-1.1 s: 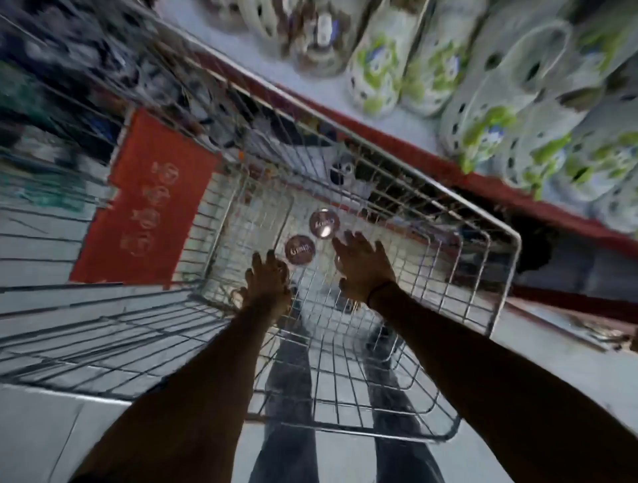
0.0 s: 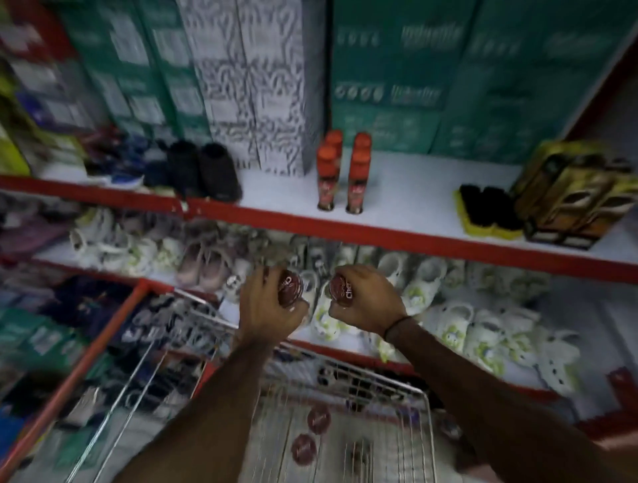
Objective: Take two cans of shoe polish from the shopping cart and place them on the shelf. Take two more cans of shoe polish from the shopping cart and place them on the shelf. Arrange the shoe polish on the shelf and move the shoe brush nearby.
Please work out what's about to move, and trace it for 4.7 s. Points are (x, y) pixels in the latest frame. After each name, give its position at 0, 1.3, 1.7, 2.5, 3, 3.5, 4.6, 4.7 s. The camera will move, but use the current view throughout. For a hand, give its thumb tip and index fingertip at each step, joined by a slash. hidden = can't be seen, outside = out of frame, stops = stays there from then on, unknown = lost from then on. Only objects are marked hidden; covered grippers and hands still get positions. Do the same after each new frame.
round dark red shoe polish tin: (288, 289) (399, 189) stops
round dark red shoe polish tin: (341, 290) (431, 194) stops
round dark red shoe polish tin: (304, 449) (304, 449) (304, 449) (295, 453) (229, 298) (405, 214) (406, 208) (406, 207)
round dark red shoe polish tin: (319, 419) (319, 419) (319, 419) (324, 439) (284, 297) (434, 218) (441, 210) (440, 209)
left hand: (302, 299)/(289, 270) (361, 242)/(358, 236) (290, 403)/(286, 387) (303, 467)/(292, 441) (242, 309)/(229, 278) (414, 231)/(402, 207) (414, 223)/(403, 203) (416, 222)/(404, 202)
right hand: (335, 300)/(342, 274) (402, 235)/(400, 227) (316, 391)/(309, 374) (326, 452)/(322, 427) (278, 314)/(287, 282) (425, 227)/(442, 215) (442, 227)/(441, 215) (443, 225)/(441, 214)

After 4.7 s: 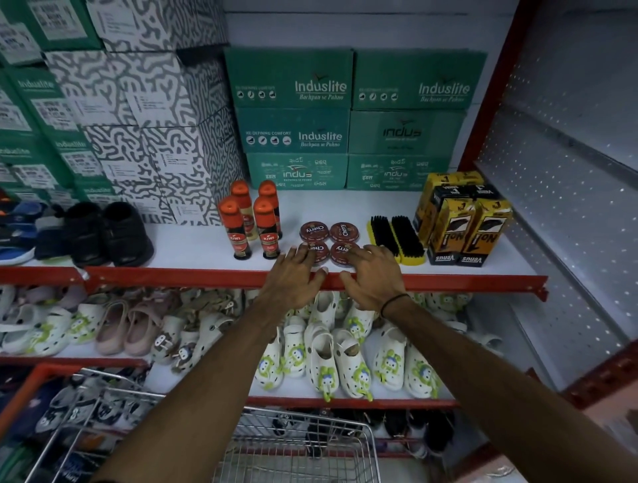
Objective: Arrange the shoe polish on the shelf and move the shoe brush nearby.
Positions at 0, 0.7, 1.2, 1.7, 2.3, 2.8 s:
left hand: (322, 269)/(312, 249) (320, 244)/(317, 228) (322, 243)/(323, 226) (313, 242)/(315, 229) (368, 245)/(365, 219) (385, 264)/(390, 234)
right hand: (343, 271)/(346, 256) (342, 244)/(337, 225) (344, 241)/(339, 224) (347, 242)/(342, 224) (389, 241)/(392, 217) (409, 268)/(407, 238)

